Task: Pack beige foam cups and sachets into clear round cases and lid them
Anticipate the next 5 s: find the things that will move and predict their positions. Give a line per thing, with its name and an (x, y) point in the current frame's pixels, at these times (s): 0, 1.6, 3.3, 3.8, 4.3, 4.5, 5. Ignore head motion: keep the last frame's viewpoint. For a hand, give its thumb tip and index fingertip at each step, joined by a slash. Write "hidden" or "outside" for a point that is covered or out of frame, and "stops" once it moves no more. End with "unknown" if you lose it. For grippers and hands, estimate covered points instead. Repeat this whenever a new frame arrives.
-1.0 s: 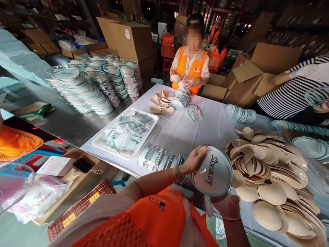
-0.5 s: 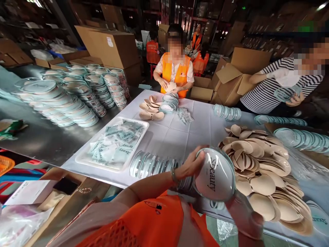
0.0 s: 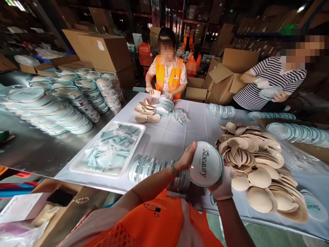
clear round Sbeauty case: (206, 165) (221, 169) (192, 128) stops
clear round Sbeauty case: hidden hidden (201, 169) (187, 170) (187, 160) (195, 161) (206, 156)
left hand: (197, 142)/(206, 148) (207, 166)/(207, 155) (190, 152)/(193, 152) unknown
right hand: (223, 161)/(207, 156) (238, 182)/(237, 182) (212, 171)/(208, 175) (202, 160)/(188, 153) (197, 166)/(192, 157) (201, 167)/(197, 156) (215, 166)/(212, 163)

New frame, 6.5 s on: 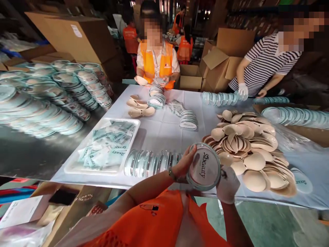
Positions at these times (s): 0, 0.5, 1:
clear round Sbeauty case: (204, 167) (186, 166) (170, 148)
left hand: (195, 145)/(200, 146) (177, 142)/(185, 146) (149, 131)/(158, 132)
right hand: (218, 170)/(218, 168) (213, 158)/(188, 157) (167, 149)/(170, 139)

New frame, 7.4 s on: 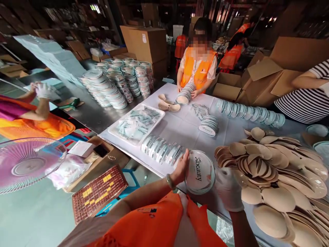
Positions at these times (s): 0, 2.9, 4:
clear round Sbeauty case: (199, 172) (203, 125) (203, 125)
left hand: (189, 150)/(195, 153) (117, 64)/(138, 62) (177, 158)/(177, 144)
right hand: (213, 175)/(213, 177) (174, 137)/(171, 123) (204, 139)/(209, 135)

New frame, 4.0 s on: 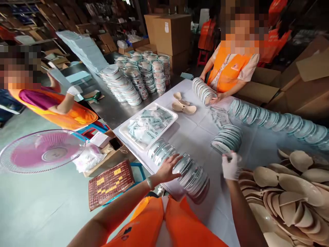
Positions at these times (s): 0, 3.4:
right hand: (219, 158)/(226, 153) (222, 169)/(222, 169)

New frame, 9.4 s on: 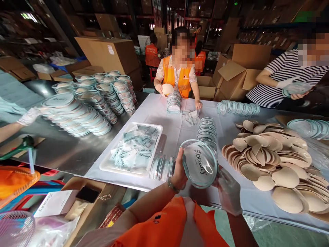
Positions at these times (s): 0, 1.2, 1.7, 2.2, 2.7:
clear round Sbeauty case: (199, 163) (206, 171) (203, 160) (205, 162) (206, 156)
left hand: (184, 146)/(194, 146) (193, 149)/(203, 147) (191, 141)/(197, 145) (195, 146)/(193, 145) (174, 162)/(173, 159)
right hand: (215, 173)/(216, 166) (228, 172)/(210, 174) (203, 163)/(199, 156) (213, 166)/(210, 163) (214, 155)/(211, 154)

